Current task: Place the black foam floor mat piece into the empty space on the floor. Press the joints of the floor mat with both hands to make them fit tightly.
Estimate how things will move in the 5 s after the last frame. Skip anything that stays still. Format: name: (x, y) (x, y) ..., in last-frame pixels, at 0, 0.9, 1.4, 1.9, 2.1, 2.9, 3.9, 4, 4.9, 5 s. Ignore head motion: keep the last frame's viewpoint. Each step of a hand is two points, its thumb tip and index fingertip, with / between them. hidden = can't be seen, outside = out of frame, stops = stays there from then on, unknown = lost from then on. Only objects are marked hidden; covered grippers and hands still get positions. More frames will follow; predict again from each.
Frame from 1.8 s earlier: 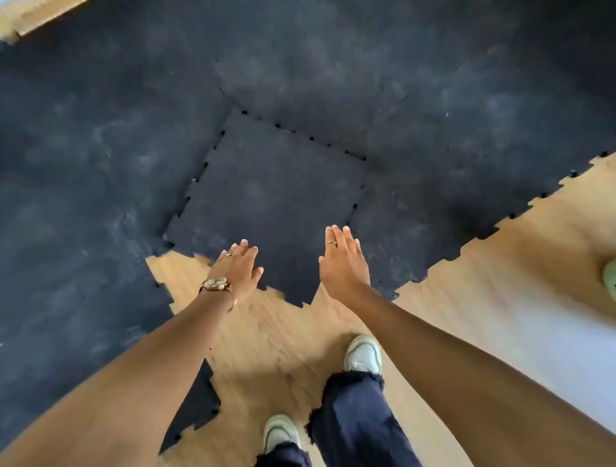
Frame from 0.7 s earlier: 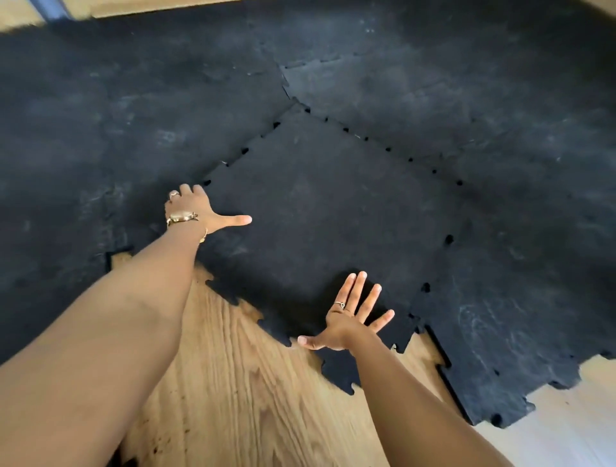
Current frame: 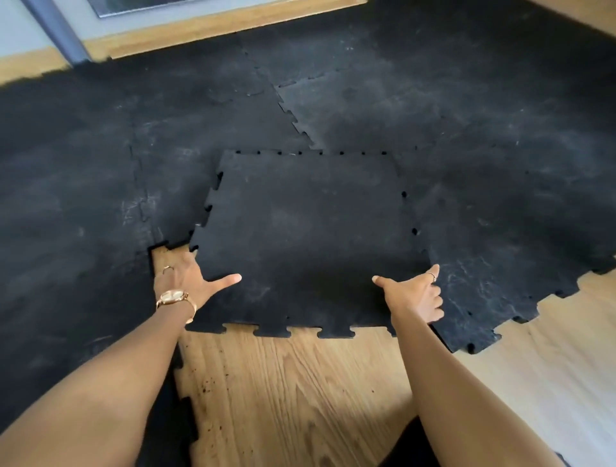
black interlocking foam mat tile: (306, 231) (280, 307) (281, 307) (281, 305) (282, 305) (277, 309) (287, 300) (293, 294) (288, 271) (288, 271)
left hand: (238, 275)/(187, 267) (241, 405)/(187, 423) (244, 410)/(191, 429) (240, 442)/(194, 435) (206, 419)/(182, 405) (182, 398)/(173, 366) (348, 236)/(336, 215) (349, 239)/(337, 217) (343, 236)/(333, 219) (339, 217)/(334, 213)
right hand: (377, 277)/(440, 270) (382, 304)/(425, 285) (390, 310)/(429, 288) (394, 309)/(423, 294) (381, 285)/(413, 270) (388, 284)/(401, 257) (431, 254)/(464, 259) (432, 255)/(465, 257) (389, 210)/(410, 208) (390, 211)/(412, 206)

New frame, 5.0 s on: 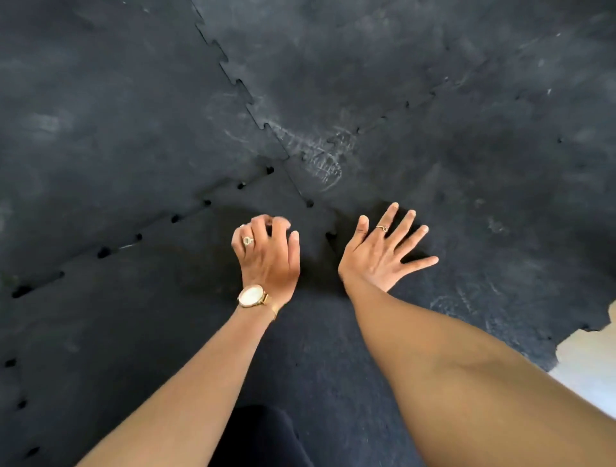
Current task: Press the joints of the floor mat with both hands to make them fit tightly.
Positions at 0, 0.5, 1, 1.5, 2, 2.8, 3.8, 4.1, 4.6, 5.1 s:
left hand: (291, 236)/(285, 225) (360, 173)/(357, 135) (322, 151)/(316, 113) (320, 146)/(316, 121) (274, 117)/(269, 101) (187, 136)/(190, 125) (118, 168)/(91, 151) (88, 197)/(56, 173) (70, 197)/(38, 173) (46, 237)/outside
right hand: (368, 220)/(398, 208) (372, 226)/(405, 215) (368, 220)/(403, 215) (336, 175)/(369, 175) (333, 173)/(369, 172) (329, 172)/(367, 174) (178, 153)/(186, 119) (160, 169)/(160, 142) (96, 187)/(120, 156) (98, 185)/(123, 154)

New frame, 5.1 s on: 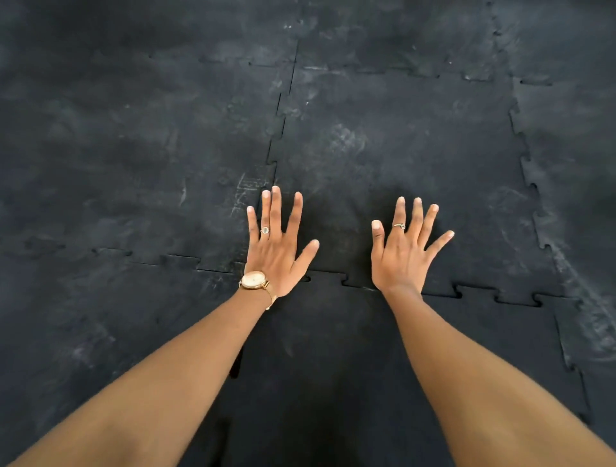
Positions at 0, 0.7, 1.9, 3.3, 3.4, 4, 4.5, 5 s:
left hand: (313, 238)/(294, 197) (282, 269)/(249, 225) (278, 352)/(262, 303) outside/(277, 412) outside/(280, 413) outside/(277, 413) outside outside
right hand: (378, 221)/(404, 201) (310, 221)/(335, 198) (321, 318)/(353, 292) (318, 449)/(342, 404) (319, 448)/(343, 404) (314, 458)/(339, 407) outside/(339, 445) outside/(338, 446)

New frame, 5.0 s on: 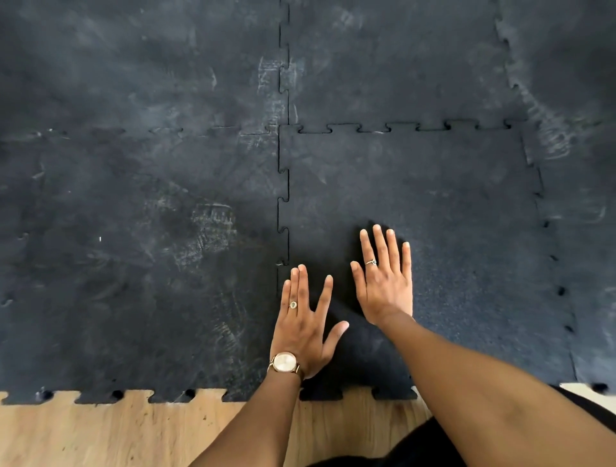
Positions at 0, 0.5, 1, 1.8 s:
left hand: (343, 320)/(324, 278) (333, 289)/(315, 265) (347, 309)/(323, 274) (346, 309)/(322, 272)
right hand: (357, 262)/(369, 233) (377, 272)/(426, 248) (384, 276)/(432, 258) (383, 277)/(429, 259)

